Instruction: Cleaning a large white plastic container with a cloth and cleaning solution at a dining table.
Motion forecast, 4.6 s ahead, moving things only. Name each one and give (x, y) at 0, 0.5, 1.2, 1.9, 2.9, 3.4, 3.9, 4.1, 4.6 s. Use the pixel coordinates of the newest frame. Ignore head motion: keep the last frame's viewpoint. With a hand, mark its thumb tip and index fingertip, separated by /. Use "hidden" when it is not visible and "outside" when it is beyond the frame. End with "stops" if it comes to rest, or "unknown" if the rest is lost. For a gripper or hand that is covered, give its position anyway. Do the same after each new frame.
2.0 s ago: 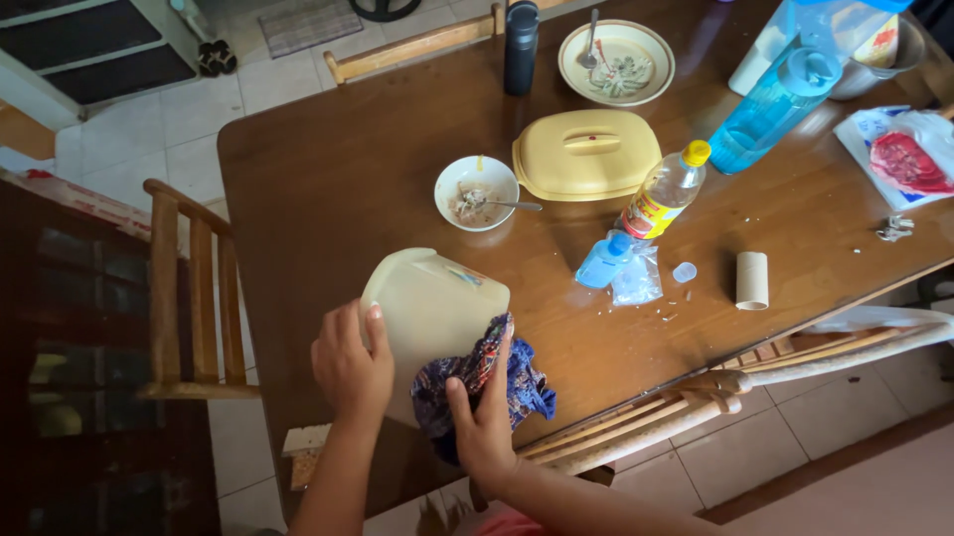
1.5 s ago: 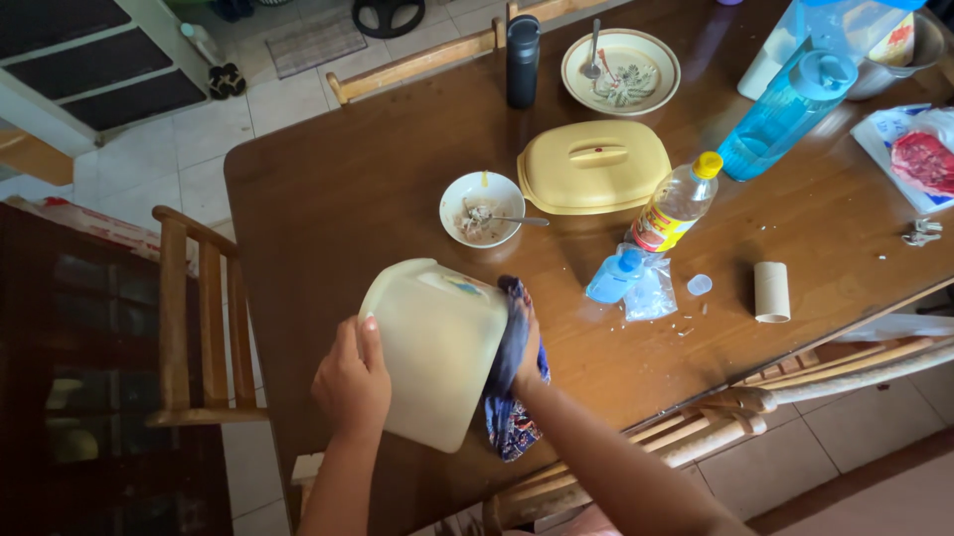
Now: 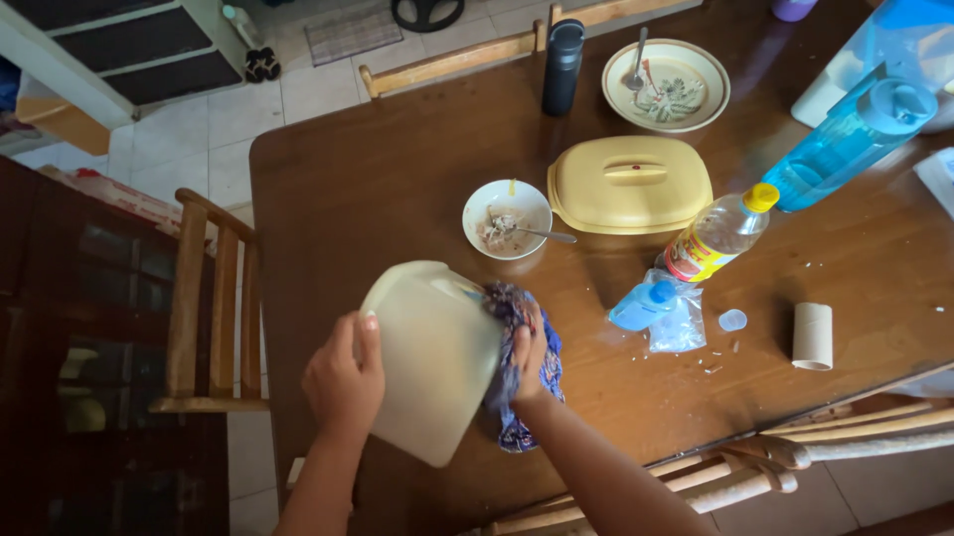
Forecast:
large white plastic container: (429, 360) (430, 357) (434, 355) (439, 349) (436, 343) (428, 343) (428, 340) stops
blue patterned cloth: (525, 368) (526, 357) (527, 377) (526, 381) (569, 457) (507, 418) (521, 421) (513, 400) (501, 405)
left hand: (372, 325)/(366, 322) (366, 321)/(361, 321) (370, 312)/(360, 314) (378, 296)/(372, 298) (384, 277)/(375, 293) (391, 288)/(373, 285) (383, 284)/(375, 260) (386, 282)/(378, 259) (385, 273)/(379, 254)
right hand: (523, 325)/(519, 298) (517, 338)/(525, 312) (509, 338)/(492, 327) (520, 329)/(478, 314) (597, 403)/(579, 405) (493, 351)/(501, 319) (483, 387)/(499, 355) (510, 291)/(496, 292) (502, 310)/(505, 298)

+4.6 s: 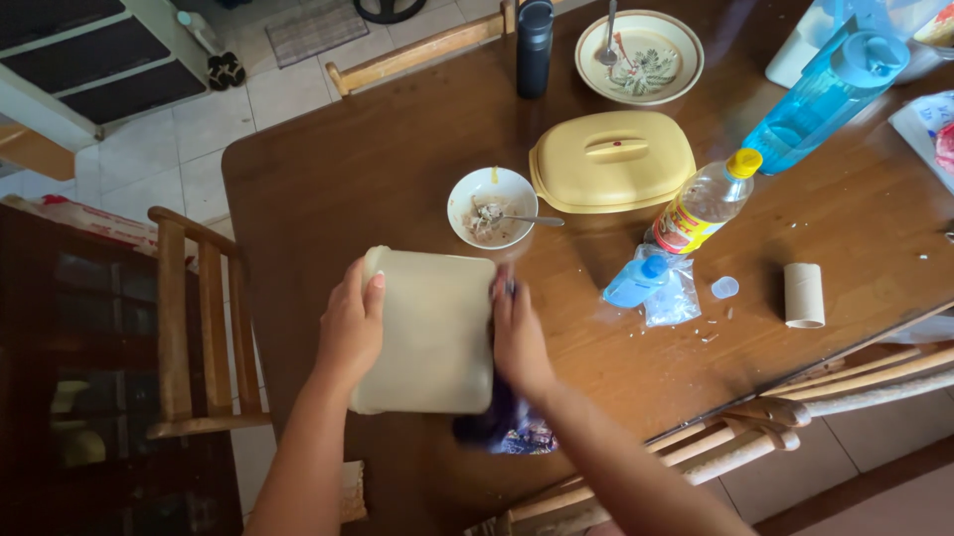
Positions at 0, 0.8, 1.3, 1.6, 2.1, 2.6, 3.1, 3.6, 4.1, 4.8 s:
large white plastic container: (426, 332) (429, 326) (427, 320) (425, 317) (381, 321) (386, 317) (395, 314) (392, 325) (388, 324) (375, 347)
blue patterned cloth: (507, 399) (523, 389) (522, 381) (523, 385) (519, 369) (508, 370) (534, 407) (511, 404) (440, 449) (504, 467)
left hand: (376, 275)/(367, 256) (376, 270)/(367, 259) (375, 264)/(367, 253) (369, 259)/(364, 254) (286, 283)/(299, 283) (294, 277)/(292, 272) (305, 272)/(311, 270) (306, 278)/(316, 273) (296, 286)/(302, 278) (296, 306)/(302, 291)
right hand: (500, 301)/(502, 289) (505, 371)/(475, 368) (502, 385)/(480, 364) (503, 368)/(500, 350) (469, 365)/(481, 326) (473, 266)/(468, 257) (496, 347)/(488, 349) (493, 298)/(479, 305) (485, 372)/(451, 379) (503, 347)/(505, 338)

